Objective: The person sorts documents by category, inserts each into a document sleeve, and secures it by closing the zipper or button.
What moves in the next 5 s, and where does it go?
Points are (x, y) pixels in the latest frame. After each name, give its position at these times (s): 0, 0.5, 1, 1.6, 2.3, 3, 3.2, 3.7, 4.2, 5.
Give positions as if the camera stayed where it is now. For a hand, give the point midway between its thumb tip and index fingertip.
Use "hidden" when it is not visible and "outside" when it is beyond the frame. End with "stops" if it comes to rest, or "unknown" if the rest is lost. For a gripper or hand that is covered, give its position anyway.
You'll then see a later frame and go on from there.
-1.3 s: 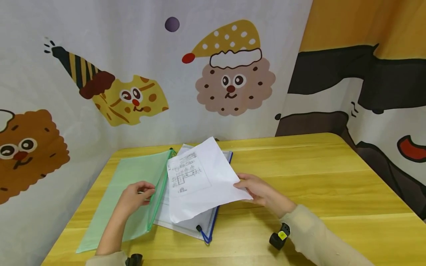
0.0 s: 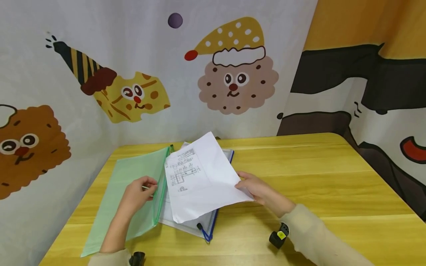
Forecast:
green zippered document pouch: (128, 194) (131, 194) (135, 195) (134, 195) (138, 194) (139, 191) (138, 191) (139, 191) (141, 190) (143, 190)
white printed sheet: (201, 180) (205, 178) (199, 176) (194, 176) (188, 182) (180, 184) (180, 184) (179, 185) (177, 184) (174, 184)
left hand: (157, 187) (163, 187) (167, 189) (168, 188) (171, 188) stops
right hand: (235, 181) (235, 177) (227, 177) (220, 176) (207, 182) (205, 180) (207, 177) (206, 177) (204, 177) (199, 178)

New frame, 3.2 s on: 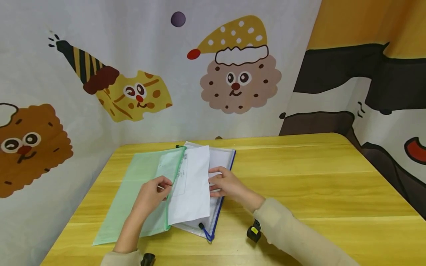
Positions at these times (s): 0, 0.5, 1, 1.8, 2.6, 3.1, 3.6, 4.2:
green zippered document pouch: (140, 191) (141, 190) (143, 189) (145, 189) (145, 189) (145, 189) (146, 188) (149, 189)
white printed sheet: (182, 184) (181, 184) (179, 183) (176, 183) (174, 184) (169, 185) (163, 185) (154, 187)
right hand: (209, 177) (208, 176) (206, 176) (201, 178) (197, 179) (194, 180) (188, 181) (181, 183)

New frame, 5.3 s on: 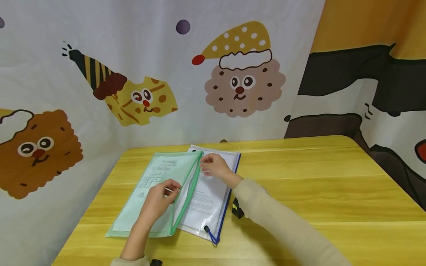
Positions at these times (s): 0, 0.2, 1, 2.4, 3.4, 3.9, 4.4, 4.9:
left hand: (180, 191) (180, 191) (174, 191) (190, 176) (201, 167) (200, 169) (197, 174) (192, 183)
right hand: (201, 164) (204, 153) (199, 147) (201, 153) (199, 155) (198, 157) (199, 156) (203, 151)

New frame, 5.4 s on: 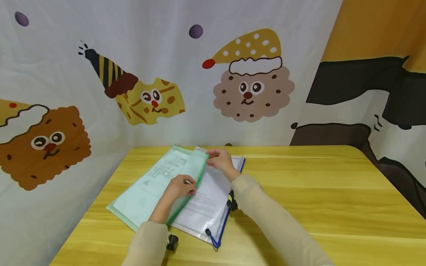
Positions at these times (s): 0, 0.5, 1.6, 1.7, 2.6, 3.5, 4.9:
left hand: (196, 187) (194, 189) (186, 197) (185, 199) (180, 206) (172, 218) (144, 255)

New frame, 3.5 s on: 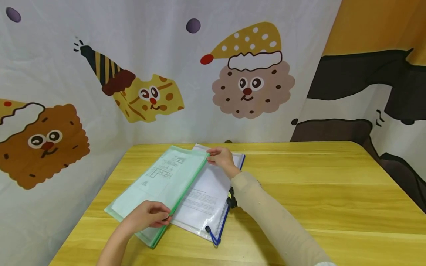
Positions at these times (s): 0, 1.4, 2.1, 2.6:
left hand: (171, 216) (144, 253) outside unknown

